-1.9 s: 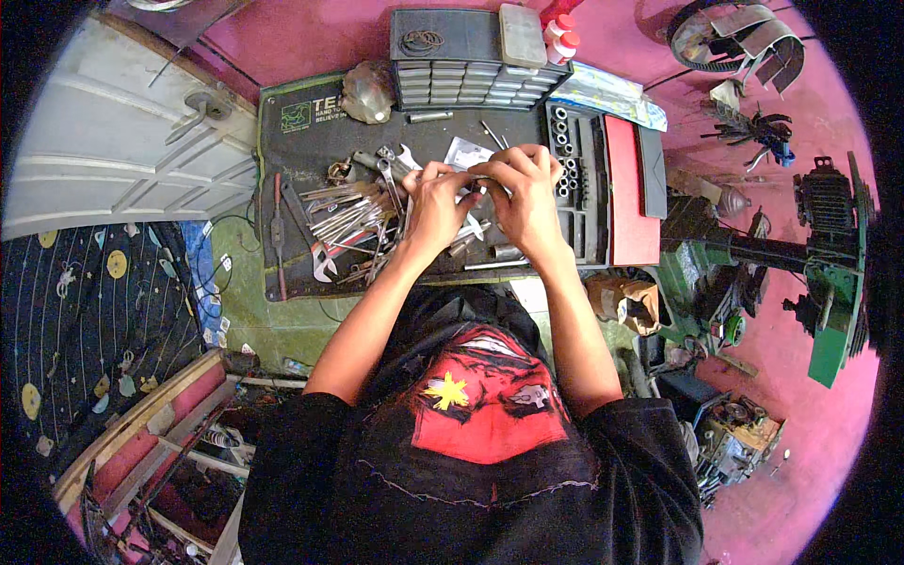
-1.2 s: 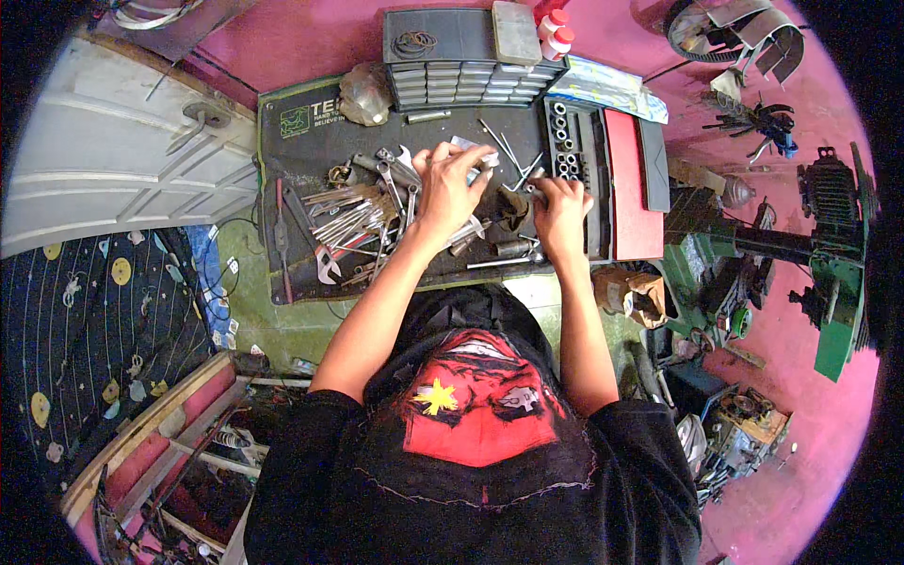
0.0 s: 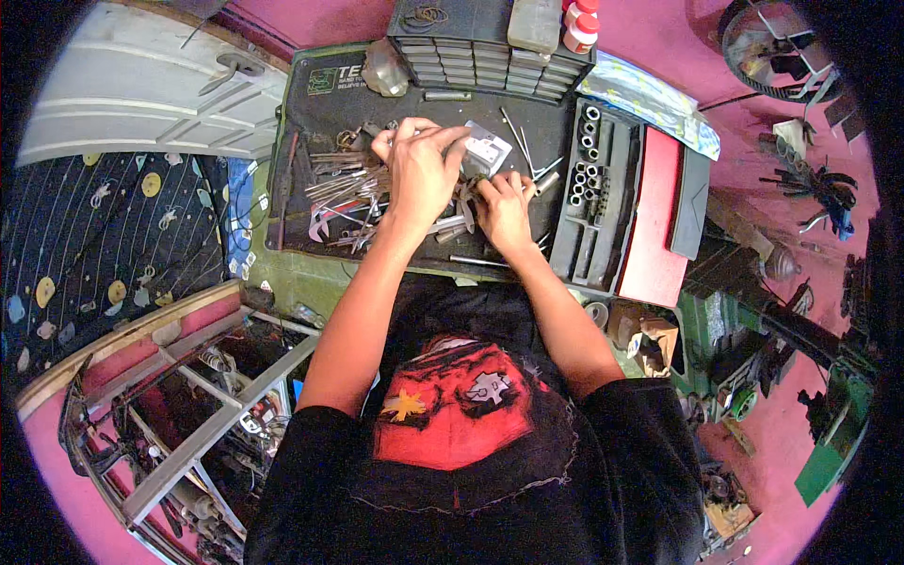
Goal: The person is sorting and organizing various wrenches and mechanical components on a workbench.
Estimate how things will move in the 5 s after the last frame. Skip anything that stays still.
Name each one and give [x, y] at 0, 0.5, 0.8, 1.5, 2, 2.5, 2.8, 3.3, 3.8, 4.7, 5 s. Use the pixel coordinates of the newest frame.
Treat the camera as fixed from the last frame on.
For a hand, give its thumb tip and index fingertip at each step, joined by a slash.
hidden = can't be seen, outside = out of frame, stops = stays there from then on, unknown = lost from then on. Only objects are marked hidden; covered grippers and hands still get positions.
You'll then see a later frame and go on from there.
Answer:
dark steel combination wrench: [468, 160] [469, 163] [468, 161] [470, 156] [470, 160] [471, 165] [469, 162] [481, 157] [487, 157] [447, 171] [449, 162]
small dirty brown rag: [479, 188] [479, 179] [476, 174] [476, 168] [481, 182] [484, 188] [499, 179] [504, 168] [494, 167] [464, 188] [461, 176]
left hand: [467, 142]/[466, 132] [470, 145]/[469, 135] [465, 149]/[466, 139] [466, 147]/[463, 138] [468, 146]/[466, 137] [465, 151]/[470, 135] [463, 158]/[472, 138] [482, 148]/[478, 131] [493, 150]/[474, 137] [450, 140]/[440, 139] [454, 141]/[444, 138]
right hand: [479, 201]/[479, 190] [479, 191]/[482, 179] [477, 189]/[478, 177] [475, 177]/[483, 162] [478, 190]/[484, 178] [490, 195]/[494, 183] [510, 188]/[516, 175] [513, 177]/[519, 163] [504, 175]/[509, 158] [473, 196]/[477, 183] [466, 183]/[475, 172]

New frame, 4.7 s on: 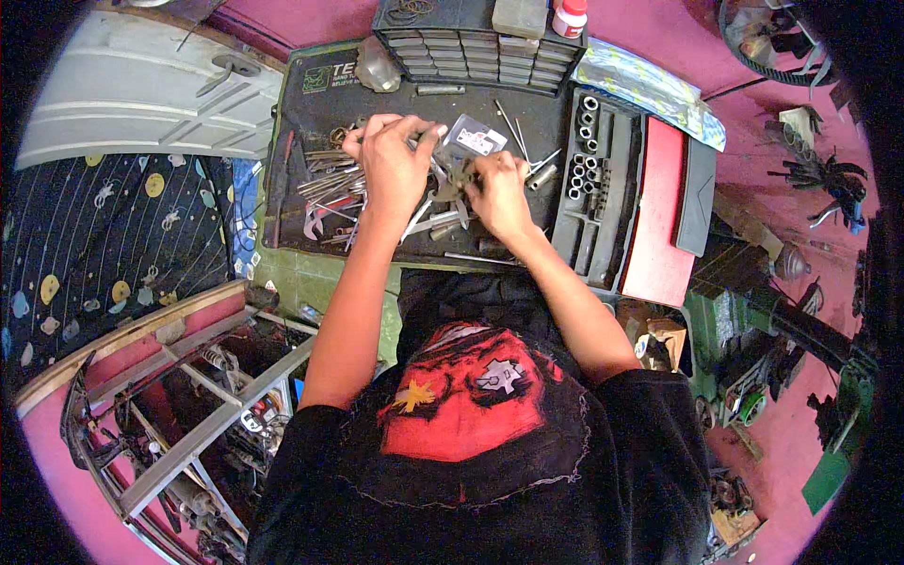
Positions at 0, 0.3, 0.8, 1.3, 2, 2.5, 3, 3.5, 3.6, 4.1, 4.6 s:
dark steel combination wrench: [439, 164] [440, 155] [446, 152] [454, 163] [446, 160] [439, 164] [444, 167] [460, 159] [476, 155] [495, 67] outside
small dirty brown rag: [458, 182] [454, 169] [460, 166] [474, 194] [473, 195] [464, 188] [467, 182] [485, 175] [493, 169] [501, 192] [501, 192]
left hand: [440, 131]/[429, 131] [443, 133]/[433, 130] [454, 136]/[444, 134] [453, 137]/[444, 132] [443, 137]/[431, 135] [436, 135]/[422, 135] [432, 138]/[418, 142] [455, 153]/[451, 147] [464, 166]/[460, 154] [487, 159]/[482, 146] [521, 23]/[490, 20]
right hand: [468, 190]/[472, 177] [460, 177]/[469, 165] [463, 179]/[472, 168] [476, 201]/[480, 188] [479, 201]/[480, 188] [465, 194]/[472, 181] [470, 185]/[472, 167] [481, 176]/[484, 169] [481, 170]/[489, 164] [492, 82]/[508, 53] unknown

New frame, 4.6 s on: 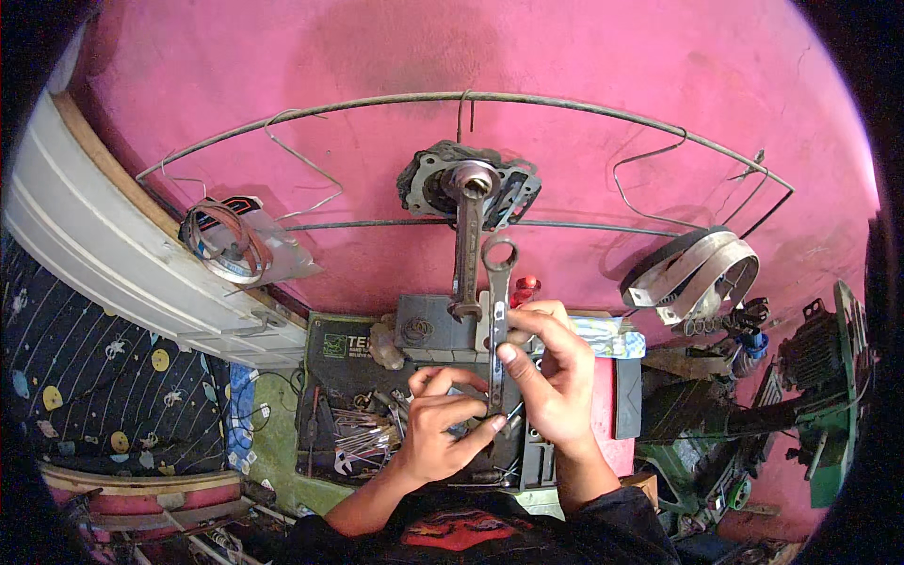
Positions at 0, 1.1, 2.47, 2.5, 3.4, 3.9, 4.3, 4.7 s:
dark steel combination wrench: [497, 328] [476, 291] [473, 262] stops
left hand: [500, 422]/[486, 417] [497, 389]/[484, 386] [439, 368]/[435, 361] [436, 380]/[432, 373] [404, 478]/[396, 468] [425, 457]/[424, 448] [428, 444]/[427, 438] [443, 442]/[443, 434]
right hand: [498, 354]/[503, 317] [483, 322]/[489, 287] [497, 373]/[498, 367] [500, 386]/[501, 381] [494, 456]/[494, 443] [456, 439]/[447, 422] [455, 433]/[446, 423] [464, 432]/[455, 420]

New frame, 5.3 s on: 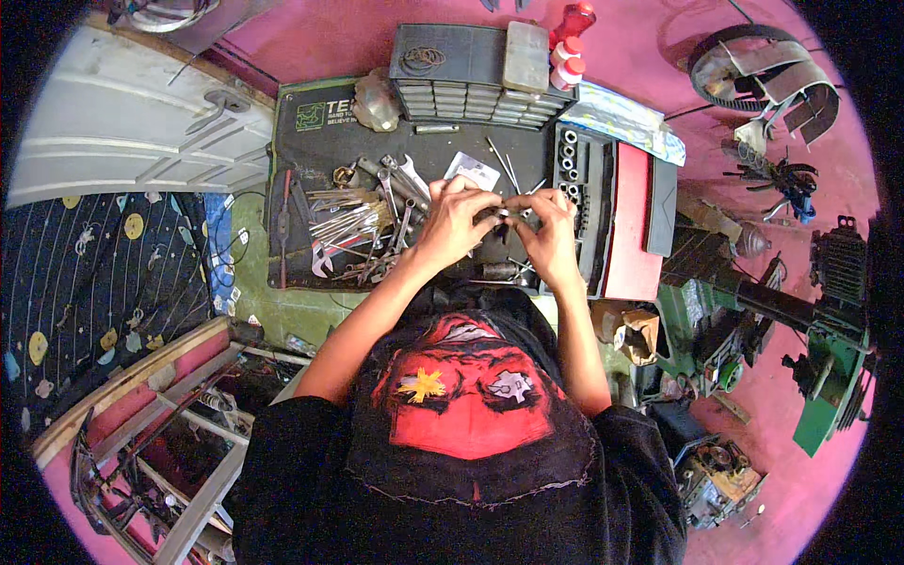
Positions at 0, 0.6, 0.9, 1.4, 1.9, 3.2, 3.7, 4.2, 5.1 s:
steel combination wrench: [503, 213] [468, 218] [460, 203] [441, 199] [445, 194] [454, 199] [465, 206] [458, 188] [453, 199]
small dirty brown rag: [497, 223] [503, 225] [505, 200] [465, 212] [465, 198] [476, 219] [510, 202] [487, 183] [475, 213]
left hand: [498, 223]/[497, 204] [468, 218]/[476, 198] [458, 199]/[463, 185] [452, 189]/[452, 179] [454, 189]/[455, 177] [463, 190]/[467, 181] [481, 193]/[464, 185] [474, 185]/[463, 185] [461, 182]/[451, 184]
right hand: [508, 223]/[511, 205] [508, 228]/[498, 210] [518, 217]/[519, 204] [476, 225]/[473, 219] [466, 213]/[469, 205] [493, 234]/[491, 225] [521, 217]/[523, 208] [482, 213]/[481, 203] [485, 229]/[483, 222]

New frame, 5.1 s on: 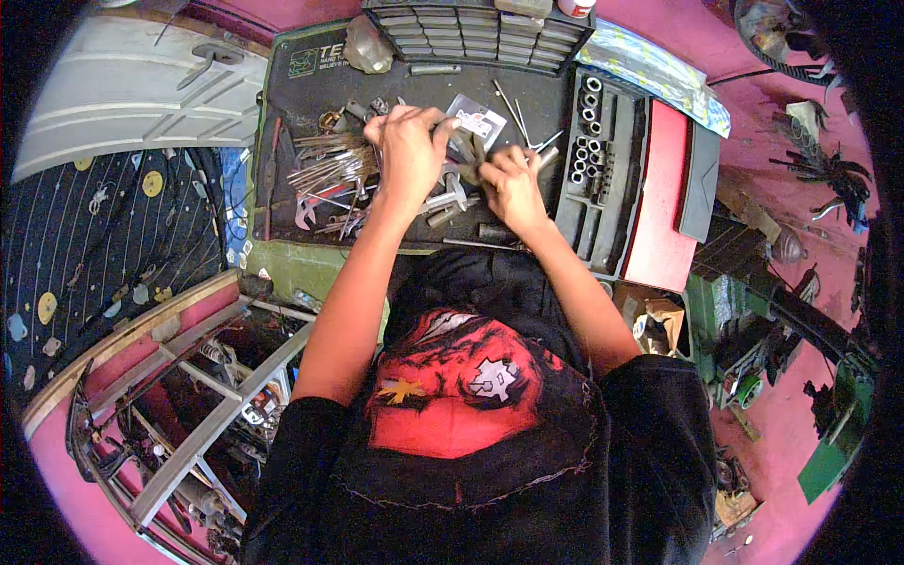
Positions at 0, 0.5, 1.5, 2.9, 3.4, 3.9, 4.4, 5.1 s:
steel combination wrench: [460, 150] [459, 163] [478, 167] hidden hidden hidden hidden hidden
small dirty brown rag: [476, 162] [501, 164] hidden [504, 170] stops
left hand: [455, 123]/[444, 125] [433, 138]/[425, 138] [477, 187]/[468, 171] outside outside [401, 149]/[393, 139] [406, 237]/[388, 204] [347, 254]/[339, 226]
right hand: [489, 182]/[485, 174] [512, 182]/[509, 165] [486, 149]/[494, 134] unknown

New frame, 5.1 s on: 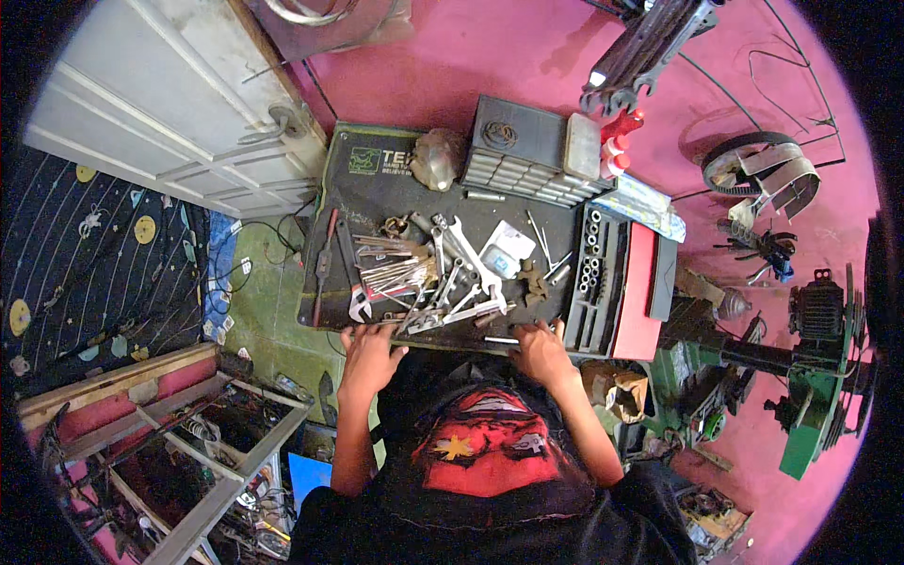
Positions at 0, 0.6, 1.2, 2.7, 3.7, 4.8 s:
silver combination wrench: [434, 244] [438, 245] [449, 243] [526, 294] [516, 272] [509, 275]
left hand: [405, 348]/[396, 323] [426, 241]/[437, 225] [453, 234]/[456, 224] [516, 296]/[516, 284] [505, 258]/[492, 256] [497, 270]/[489, 267]
right hand: [514, 354]/[517, 334] [451, 273]/[457, 262] [449, 266]/[458, 258] [528, 292]/[527, 276] [528, 300]/[530, 290] [522, 294]/[521, 283]

